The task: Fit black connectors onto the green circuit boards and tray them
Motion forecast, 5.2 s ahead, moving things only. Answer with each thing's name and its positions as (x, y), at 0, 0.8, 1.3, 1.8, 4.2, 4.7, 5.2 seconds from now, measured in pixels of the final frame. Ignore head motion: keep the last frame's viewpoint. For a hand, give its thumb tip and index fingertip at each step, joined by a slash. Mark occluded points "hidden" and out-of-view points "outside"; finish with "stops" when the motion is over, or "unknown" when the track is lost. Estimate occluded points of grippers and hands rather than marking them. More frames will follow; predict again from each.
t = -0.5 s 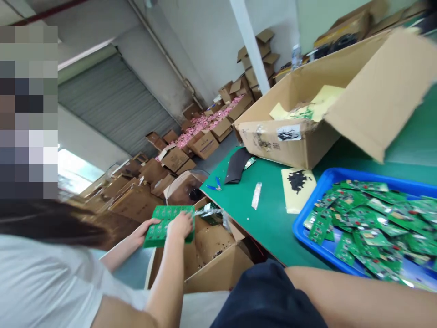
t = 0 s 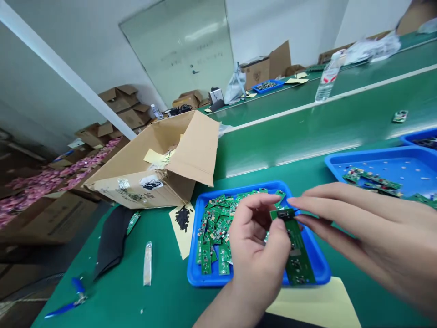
green circuit board: (295, 248) (298, 262) (294, 264) (290, 275) (293, 192) (305, 201) (322, 262)
left hand: (283, 215)/(278, 203) (298, 215)/(294, 210) (298, 218)/(294, 204) (312, 237)/(302, 187) (306, 214)/(283, 206) (320, 238)/(297, 202) (328, 271)/(308, 203)
right hand: (309, 218)/(286, 212) (311, 216)/(311, 229) (318, 217)/(304, 226) unknown

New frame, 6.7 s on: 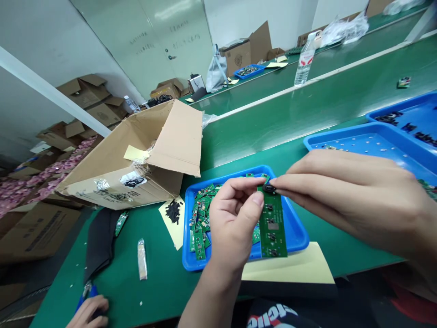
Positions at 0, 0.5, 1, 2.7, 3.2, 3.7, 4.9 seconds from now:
green circuit board: (272, 221) (268, 258) (253, 203) (262, 164) (266, 169) (274, 184) (270, 193)
small black connector piece: (271, 190) (289, 224) (282, 201) (274, 189) (278, 197) (278, 210) (274, 198)
left hand: (269, 187)/(264, 183) (300, 240)/(283, 192) (240, 168)/(266, 173) (276, 190)/(270, 172) (278, 198)/(269, 167) (289, 221)/(276, 172) (308, 220)/(278, 174)
right hand: (289, 185)/(277, 196) (303, 214)/(277, 228) (286, 197)/(277, 203) unknown

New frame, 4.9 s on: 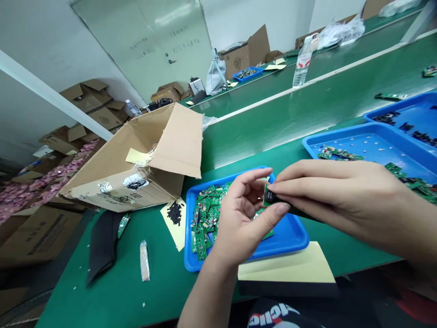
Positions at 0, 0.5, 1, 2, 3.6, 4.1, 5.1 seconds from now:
green circuit board: (268, 192) (288, 209) (280, 215) hidden hidden hidden hidden
small black connector piece: (272, 197) (267, 188) (264, 190) hidden hidden hidden hidden
small black connector piece: hidden hidden hidden hidden hidden (301, 210) (306, 198)
left hand: (304, 217)/(275, 173) (278, 193)/(268, 177) (274, 194)/(271, 182) (265, 188)/(261, 183) (245, 214)/(239, 217) (245, 208)/(249, 203) (304, 218)/(277, 175)
right hand: (289, 191)/(274, 201) (286, 182)/(265, 178) (285, 184)/(290, 204) (326, 150)/(322, 154) unknown

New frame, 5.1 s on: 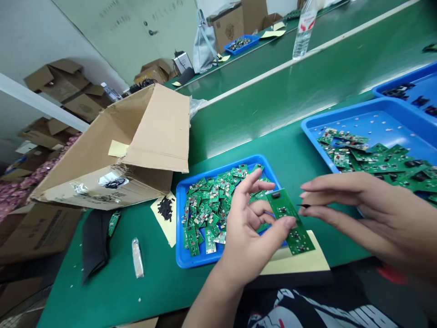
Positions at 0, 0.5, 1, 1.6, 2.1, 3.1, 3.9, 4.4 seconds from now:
green circuit board: (291, 222) (302, 224) (303, 225) (298, 223) (300, 229) (284, 260) (266, 175) (262, 172)
small black connector piece: (304, 206) (298, 198) (295, 196) (290, 195) (288, 193) (312, 234) (292, 191) (291, 194)
left hand: (300, 225)/(269, 174) (309, 214)/(290, 187) (297, 200)/(297, 192) (295, 192)/(284, 189) (303, 190)/(281, 188) (336, 254)/(293, 165) (313, 216)/(288, 184) (295, 201)/(296, 192)
right hand: (312, 203)/(299, 197) (310, 201)/(302, 206) (308, 197)/(304, 208) (305, 198)/(300, 214) (308, 193)/(298, 213) (334, 229)/(295, 230) (305, 187)/(290, 192) (325, 197)/(303, 208)

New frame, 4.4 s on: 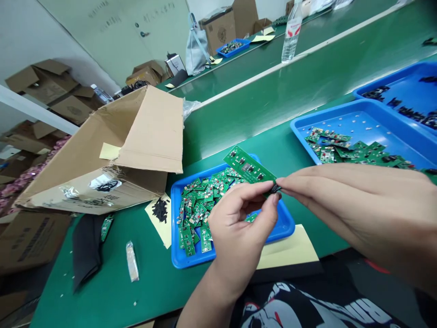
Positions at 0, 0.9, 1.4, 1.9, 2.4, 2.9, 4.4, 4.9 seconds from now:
green circuit board: (250, 169) (252, 168) (272, 170) (269, 164) (257, 165) (258, 161) (268, 174) (297, 203)
small black connector piece: (276, 189) (276, 195) (281, 199) (272, 190) (268, 182) (264, 187) (267, 173) (268, 177)
left hand: (280, 195)/(279, 186) (288, 202)/(283, 197) (297, 202)/(273, 196) (272, 185)/(276, 183) (268, 180)/(265, 179) (297, 196)/(266, 192) (281, 179)/(259, 161) (297, 188)/(267, 162)
right hand: (303, 189)/(287, 202) (305, 183)/(282, 205) (301, 195)/(287, 209) (292, 178)/(285, 198) (303, 185)/(299, 206) (289, 189)/(274, 199) (309, 176)/(288, 180) (290, 166)/(281, 182)

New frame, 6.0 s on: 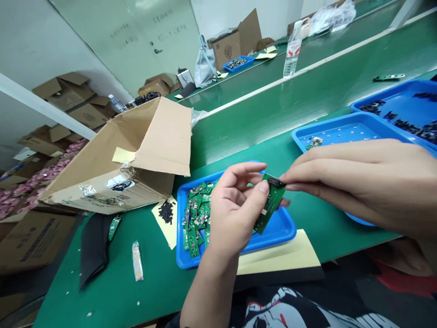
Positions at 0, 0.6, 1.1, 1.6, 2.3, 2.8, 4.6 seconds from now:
green circuit board: (268, 203) (273, 196) (262, 218) (258, 170) (257, 165) (255, 155) (272, 169)
small black connector piece: hidden hidden (285, 204) (277, 182) (277, 185) (276, 181) (275, 191)
left hand: (276, 181)/(266, 171) (300, 202)/(281, 178) (272, 184)/(268, 155) (282, 193)/(237, 163) (280, 189)/(286, 176) (285, 184)/(270, 173) (308, 208)/(284, 180)

